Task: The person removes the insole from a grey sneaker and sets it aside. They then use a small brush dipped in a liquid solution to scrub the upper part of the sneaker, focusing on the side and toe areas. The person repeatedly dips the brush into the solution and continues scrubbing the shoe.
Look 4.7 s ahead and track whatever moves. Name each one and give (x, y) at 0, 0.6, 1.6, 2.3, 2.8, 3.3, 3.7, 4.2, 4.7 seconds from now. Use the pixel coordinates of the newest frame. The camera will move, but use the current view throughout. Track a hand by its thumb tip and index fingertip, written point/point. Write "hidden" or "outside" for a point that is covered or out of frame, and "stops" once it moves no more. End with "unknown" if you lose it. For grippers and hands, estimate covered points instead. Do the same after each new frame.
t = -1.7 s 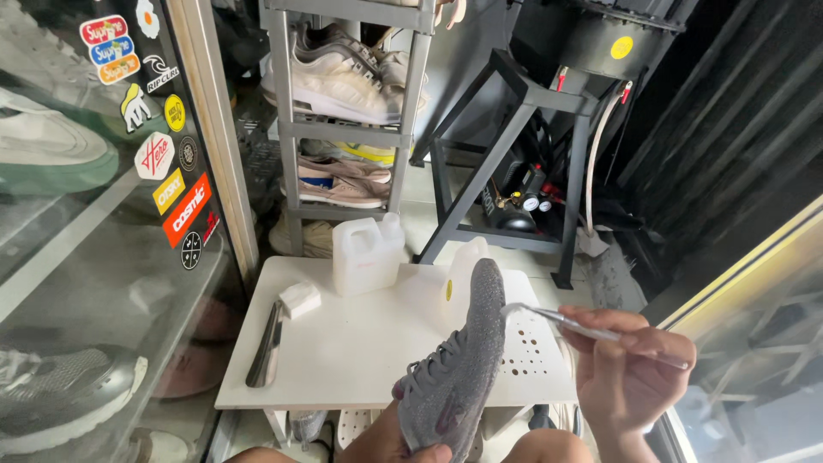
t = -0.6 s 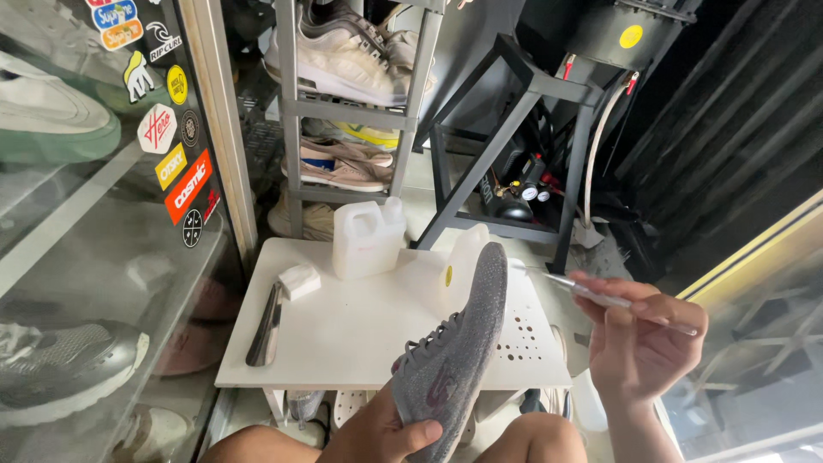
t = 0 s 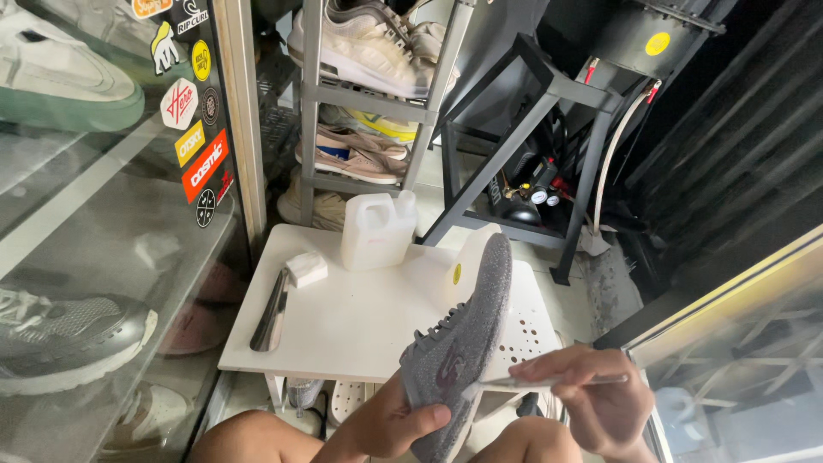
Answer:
grey knit sneaker: (459, 352) (458, 351) (456, 345) (461, 314) (468, 313) (440, 295) (428, 280) (418, 299) (433, 311)
small clear-handled brush: (547, 382) (609, 289) (600, 286) (602, 331) (597, 303) (578, 326) (557, 243) (557, 250) (541, 281)
left hand: (446, 414)/(461, 362) (439, 418)/(448, 363) (442, 409)/(459, 369) (443, 348)/(445, 320) (451, 336)/(450, 318) (419, 325)/(410, 311) (411, 298)/(415, 301) (406, 302)/(402, 303) (410, 330)/(401, 332)
right hand: (566, 390)/(566, 390) (629, 300)/(649, 305) (620, 295)/(631, 297) (616, 340)/(615, 331) (603, 318)/(605, 318) (587, 335)/(589, 333) (566, 247)/(577, 233) (588, 246)/(586, 237) (566, 285)/(564, 286)

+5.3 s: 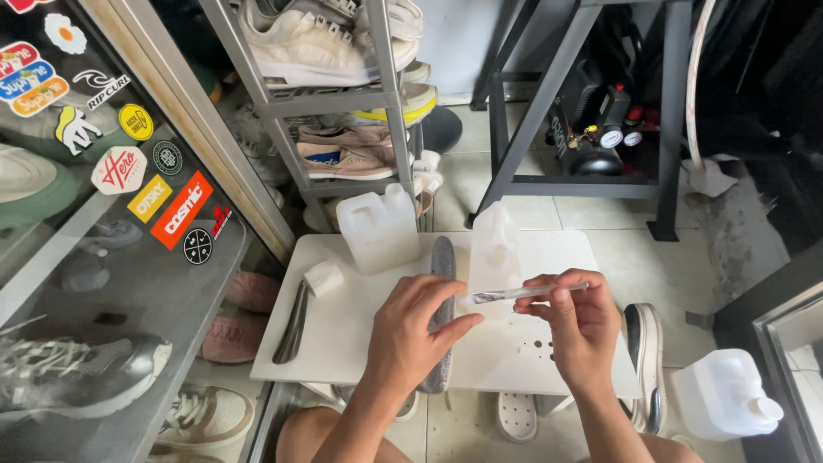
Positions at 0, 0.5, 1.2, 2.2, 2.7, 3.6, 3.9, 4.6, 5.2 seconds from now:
small clear-handled brush: (525, 292) (531, 299) (589, 290) (599, 288) (605, 288) (611, 289) (603, 307) (599, 299) (614, 279)
left hand: (478, 320)/(463, 297) (482, 308)/(484, 312) (536, 357)/(528, 371) (553, 337)/(558, 331) (557, 333)/(563, 322) (562, 305)/(568, 297) (590, 297)/(573, 273) (587, 302)/(583, 307) (585, 331)/(590, 338)
right hand: (558, 298)/(557, 295) (558, 304)/(555, 303) (627, 297)/(623, 297) (638, 297)/(635, 296) (641, 297)/(639, 297) (634, 312)/(645, 315) (603, 326)/(624, 339) (606, 321)/(620, 330) (623, 308)/(623, 296)

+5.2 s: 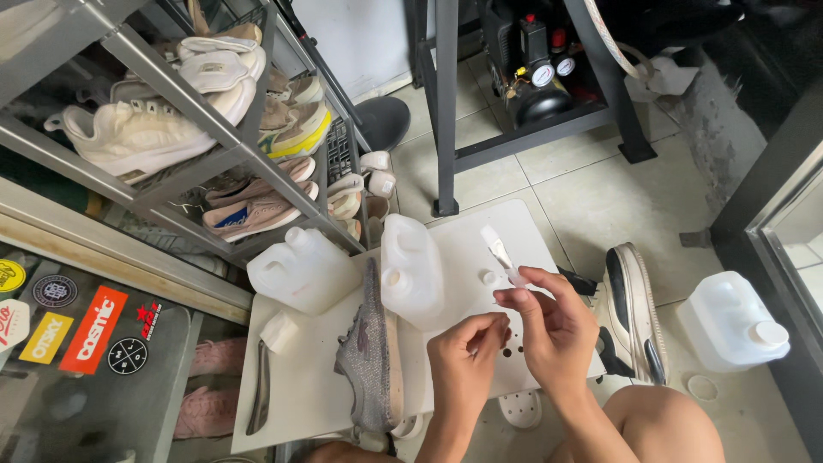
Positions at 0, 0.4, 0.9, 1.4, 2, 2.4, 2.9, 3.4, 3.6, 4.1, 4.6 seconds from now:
grey knit sneaker: (370, 349) (370, 349) (370, 349) (370, 349) (370, 349) (370, 349) (370, 349) (368, 344) (352, 350) (362, 324) (348, 338)
small clear-handled brush: (509, 268) (503, 268) (504, 262) (503, 264) (523, 262) (496, 292) (368, 261) (377, 269) stops
left hand: (502, 329)/(508, 335) (488, 315)/(499, 312) (489, 316)/(489, 327) (497, 317)/(488, 338) (502, 357)/(481, 377) (299, 392)/(310, 387) (294, 400)/(291, 377) (366, 369)/(377, 381) (341, 370)/(361, 367) (330, 351)/(355, 341) (322, 359)/(339, 383)
right hand: (524, 299)/(524, 283) (515, 296)/(510, 276) (517, 287)/(511, 271) (515, 283)/(512, 270) (540, 303)/(515, 271) (513, 305)/(497, 299) (387, 268)/(370, 229) (378, 253)/(375, 259) (380, 261)/(372, 256) (385, 274)/(380, 273) (385, 245)/(385, 249)

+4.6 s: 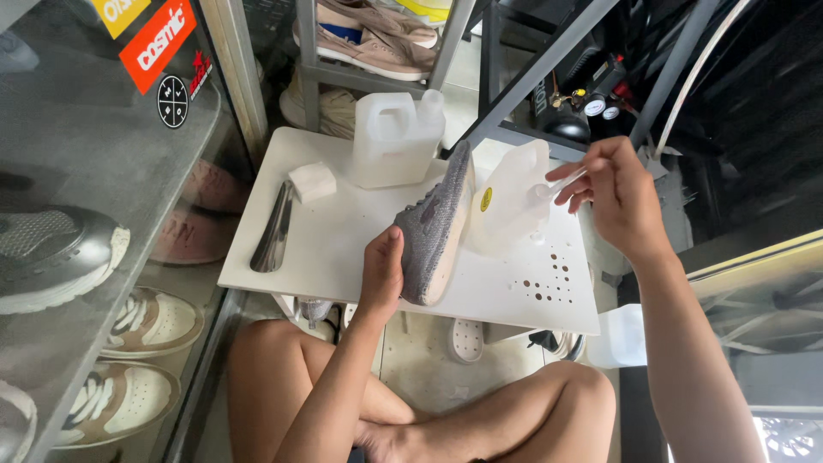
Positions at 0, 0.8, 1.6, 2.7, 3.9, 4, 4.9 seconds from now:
small clear-handled brush: (566, 179) (599, 180) (556, 215) (506, 224) (513, 219) (516, 215) (505, 216)
left hand: (398, 235)/(400, 265) (380, 233)/(422, 233) (380, 230)/(423, 228) (385, 241)/(417, 262) (381, 234)/(411, 268) (380, 236)/(418, 267) (369, 240)/(431, 233)
right hand: (597, 167)/(584, 170) (623, 183)/(625, 178) (584, 215)/(569, 220) (528, 233)/(537, 237) (542, 224)/(547, 227) (545, 220)/(552, 222) (528, 227)/(524, 223)

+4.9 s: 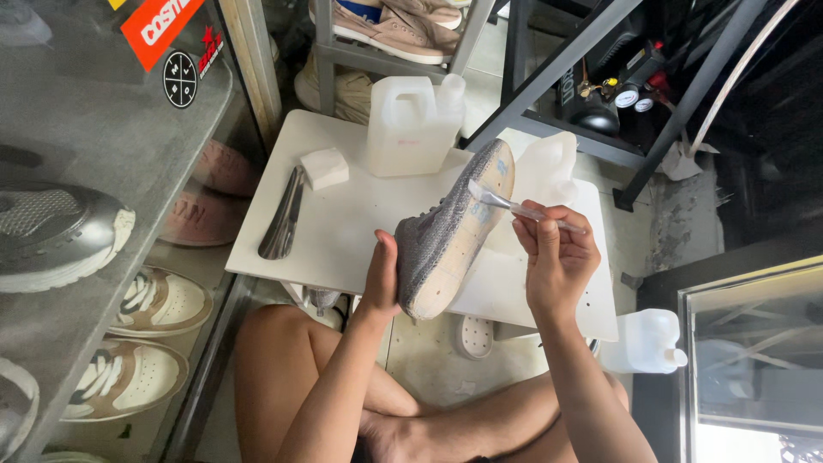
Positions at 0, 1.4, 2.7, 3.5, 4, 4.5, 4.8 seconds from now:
small clear-handled brush: (527, 212) (503, 250) (511, 262) (529, 238) (538, 241) (495, 300) (523, 264)
left hand: (381, 232)/(447, 227) (390, 235)/(438, 248) (393, 246)/(450, 250) (396, 250)/(438, 279) (388, 248)/(447, 268) (391, 256)/(436, 278) (393, 258)/(435, 281)
right hand: (552, 225)/(547, 220) (524, 260)/(522, 258) (527, 272)/(526, 272) (544, 253)/(547, 253) (549, 253)/(548, 252) (509, 305)/(509, 307) (535, 275)/(536, 273)

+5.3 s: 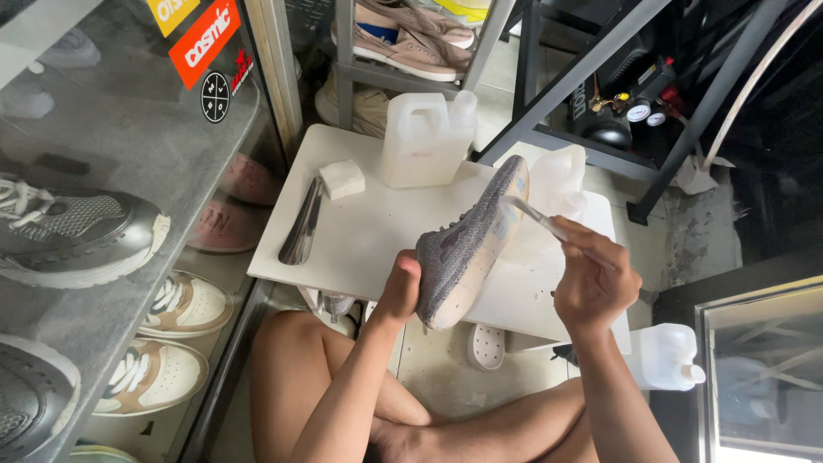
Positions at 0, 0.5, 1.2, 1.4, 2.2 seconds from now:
grey knit sneaker: (467, 244) (476, 246) (466, 249) (450, 258) (438, 239)
small clear-handled brush: (561, 233) (541, 290) (645, 202) (622, 184) (599, 197)
left hand: (397, 262)/(461, 282) (416, 276)/(460, 275) (392, 271)/(453, 252) (401, 320)/(434, 267) (393, 292)/(417, 231)
right hand: (573, 246)/(567, 251) (558, 303)/(554, 306) (676, 208)/(680, 198) (627, 194)/(630, 176) (587, 209)/(585, 200)

